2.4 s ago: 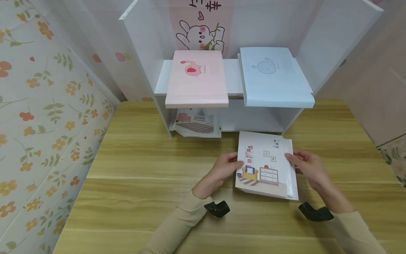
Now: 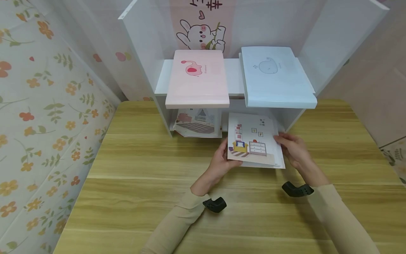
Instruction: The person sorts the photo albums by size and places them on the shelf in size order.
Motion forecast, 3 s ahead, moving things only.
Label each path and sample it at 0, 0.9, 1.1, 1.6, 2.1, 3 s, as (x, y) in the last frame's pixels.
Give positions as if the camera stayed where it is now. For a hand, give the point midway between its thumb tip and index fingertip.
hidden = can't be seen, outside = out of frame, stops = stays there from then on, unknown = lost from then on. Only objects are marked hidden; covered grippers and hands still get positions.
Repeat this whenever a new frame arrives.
white photo album with a room illustration (yellow sofa and dresser): (255, 140) (254, 135) (255, 133) (254, 127) (254, 121) (253, 117)
left hand: (239, 149) (242, 152) (242, 151) (242, 146) (246, 140) (247, 133)
right hand: (277, 134) (276, 144) (276, 144) (275, 141) (276, 137) (276, 132)

